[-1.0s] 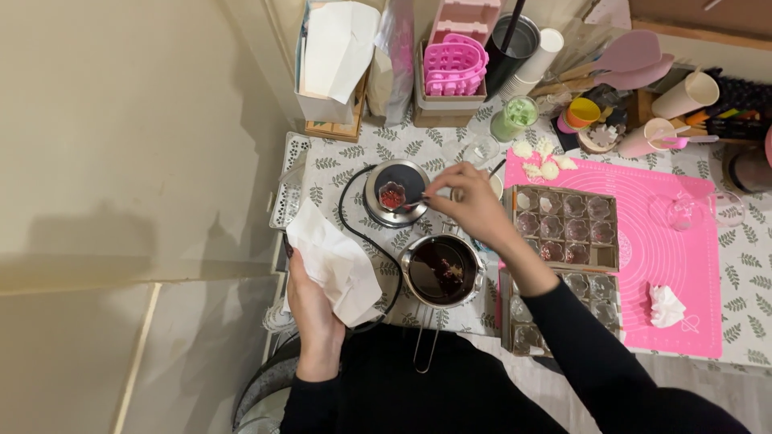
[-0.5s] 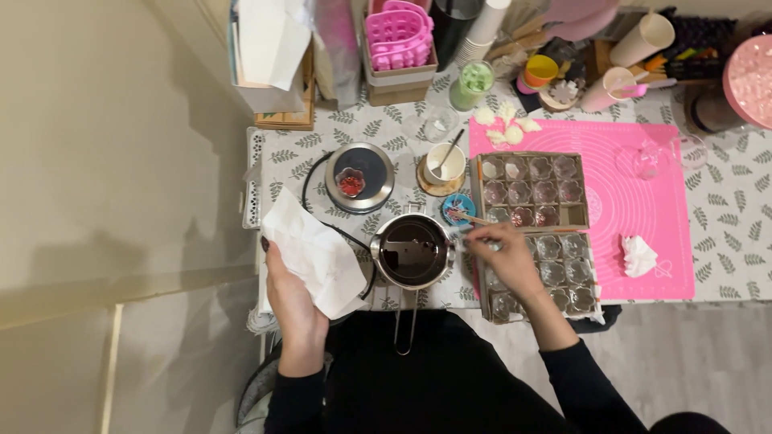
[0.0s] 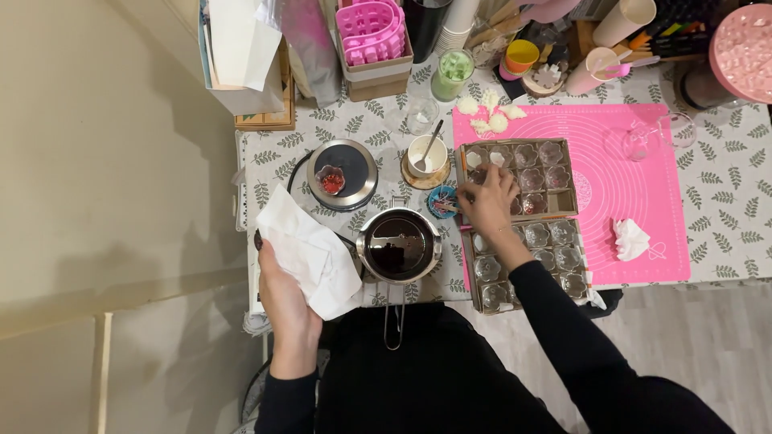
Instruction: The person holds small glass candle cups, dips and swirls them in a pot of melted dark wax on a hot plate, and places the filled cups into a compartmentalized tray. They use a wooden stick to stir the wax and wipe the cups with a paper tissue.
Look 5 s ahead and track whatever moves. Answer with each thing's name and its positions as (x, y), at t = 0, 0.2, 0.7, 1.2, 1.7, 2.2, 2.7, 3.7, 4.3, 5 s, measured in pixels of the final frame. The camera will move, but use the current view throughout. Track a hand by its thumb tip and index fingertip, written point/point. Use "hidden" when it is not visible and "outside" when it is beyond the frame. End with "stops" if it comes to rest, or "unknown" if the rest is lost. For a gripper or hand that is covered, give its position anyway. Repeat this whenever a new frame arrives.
white paper tissue: (309, 252) (306, 256) (283, 259) (263, 269) (263, 252) (265, 258) (269, 257) (395, 269) (444, 281) (461, 288)
small glass cup with red wax: (330, 180) (330, 180) (330, 180) (325, 174) (330, 174) (330, 172) (334, 167) (409, 247) (447, 262) (478, 265)
wooden stir stick: (451, 209) (451, 209) (473, 206) (473, 206) (473, 206) (473, 206) (473, 206) hidden hidden hidden
left hand: (264, 242)/(289, 222) (259, 248)/(282, 227) (226, 254)/(251, 225) (207, 268)/(233, 241) (206, 248)/(236, 225) (211, 255)/(236, 233) (215, 251)/(243, 228) (364, 241)/(390, 222) (414, 226)/(440, 226) (428, 225)/(446, 225)
right hand: (460, 197)/(461, 193) (463, 202)/(461, 196) (406, 210)/(409, 184) (333, 192)/(341, 159) (335, 190)/(351, 164) (336, 187)/(352, 159) (347, 185)/(354, 152) (416, 262)/(422, 222) (442, 279)/(438, 237) (465, 281)/(458, 243)

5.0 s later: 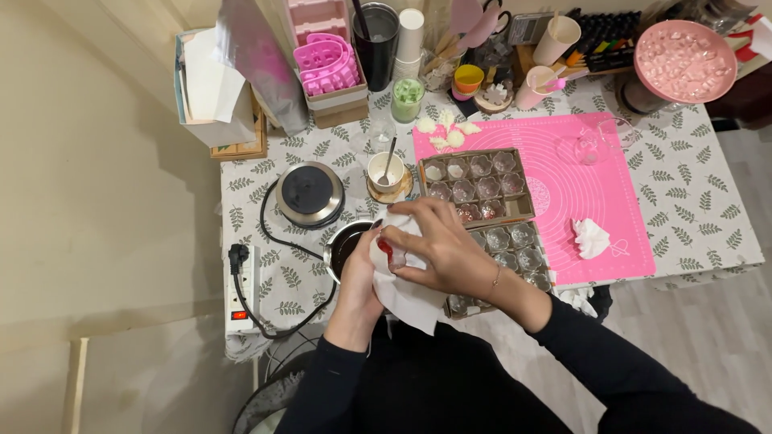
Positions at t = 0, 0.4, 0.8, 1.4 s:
white paper tissue: (408, 287) (377, 241) (395, 243) (396, 252)
small glass cup with red wax: (391, 248) (423, 226) (418, 233) (407, 240)
left hand: (373, 229)/(390, 229) (338, 231)/(373, 208) (389, 236)/(404, 217) (386, 233)/(402, 228)
right hand: (399, 273)/(385, 236) (429, 250)/(434, 204) (425, 254)/(418, 212) (415, 255)/(400, 218)

